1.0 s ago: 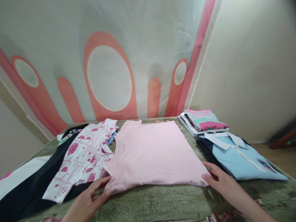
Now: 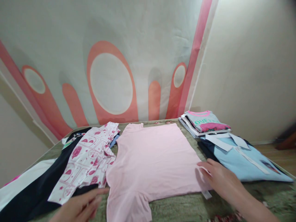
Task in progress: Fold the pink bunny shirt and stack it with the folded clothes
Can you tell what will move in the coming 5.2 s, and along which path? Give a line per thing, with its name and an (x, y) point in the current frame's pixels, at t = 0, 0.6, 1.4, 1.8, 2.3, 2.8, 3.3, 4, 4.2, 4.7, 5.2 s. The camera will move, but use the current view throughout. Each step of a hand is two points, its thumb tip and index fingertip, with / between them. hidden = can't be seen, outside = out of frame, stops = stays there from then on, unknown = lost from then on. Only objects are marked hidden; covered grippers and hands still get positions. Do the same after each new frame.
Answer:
pink bunny T-shirt: (149, 162) (151, 150) stops
left hand: (102, 198)/(108, 193) (132, 153)/(129, 144) (171, 166)/(170, 153) (167, 161)/(169, 150) (141, 135)/(139, 131) (136, 133)/(133, 130) (143, 129)/(141, 125) (142, 137)/(137, 131) (147, 143)/(145, 136) (140, 148)/(140, 140) (135, 150)/(134, 141)
right hand: (202, 168)/(197, 166) (154, 173)/(152, 158) (164, 141)/(162, 135) (172, 133)/(171, 127) (164, 132)/(165, 127) (169, 126)/(172, 122) (165, 125)/(168, 121) (166, 131)/(167, 126) (160, 141)/(160, 134) (170, 142)/(173, 134) (173, 145)/(174, 136)

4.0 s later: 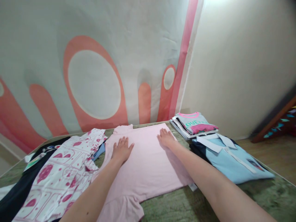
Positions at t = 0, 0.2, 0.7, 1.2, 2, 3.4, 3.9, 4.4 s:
left hand: (132, 145)/(128, 139) (138, 152)/(136, 144) (130, 158)/(130, 148) (125, 161)/(124, 150) (121, 162)/(118, 152) (126, 183)/(129, 168) (126, 184)/(129, 168) (122, 182)/(122, 166)
right hand: (158, 136)/(160, 130) (153, 148)/(153, 140) (163, 149)/(166, 140) (167, 151)/(167, 142) (173, 151)/(175, 142) (172, 175)/(169, 158) unknown

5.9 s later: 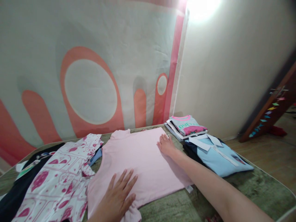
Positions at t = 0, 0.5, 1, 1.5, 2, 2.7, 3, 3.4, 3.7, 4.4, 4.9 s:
right hand: (159, 144)/(160, 137) (164, 150)/(164, 143) (163, 155)/(162, 147) (167, 153)/(169, 145) (161, 148)/(164, 140) (154, 153)/(156, 144) (161, 174)/(159, 160) (167, 170)/(165, 157) (167, 169)/(165, 156) (185, 147)/(191, 137) (176, 158)/(179, 148)

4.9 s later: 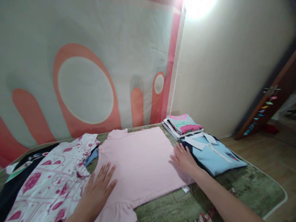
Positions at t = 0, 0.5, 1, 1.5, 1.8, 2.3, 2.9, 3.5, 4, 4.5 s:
left hand: (113, 182)/(115, 168) (111, 208)/(116, 185) (110, 208)/(115, 186) unknown
right hand: (172, 157)/(175, 147) (162, 172)/(160, 158) (147, 156)/(149, 145) (156, 143)/(158, 136) stops

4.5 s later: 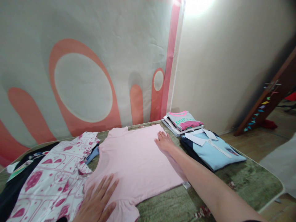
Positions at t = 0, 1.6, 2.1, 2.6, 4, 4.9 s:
pink bunny T-shirt: (135, 162) (135, 162) (135, 162) (140, 164) (131, 173) (140, 174)
right hand: (156, 139)/(158, 133) (157, 140)/(158, 133) (166, 145)/(163, 139) (130, 217)/(133, 208) (164, 110)/(162, 110) (166, 175)/(160, 162)

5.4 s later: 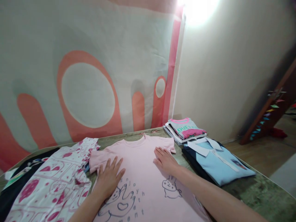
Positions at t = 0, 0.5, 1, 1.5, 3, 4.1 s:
left hand: (122, 171)/(122, 160) (120, 173)/(121, 163) (121, 152)/(121, 146) (124, 153)/(122, 147) (118, 152)/(116, 146) (115, 153)/(111, 148)
right hand: (155, 161)/(154, 152) (158, 163)/(157, 158) (150, 144)/(148, 141) (147, 145)/(146, 141) (155, 141)/(152, 137) (155, 142)/(153, 139)

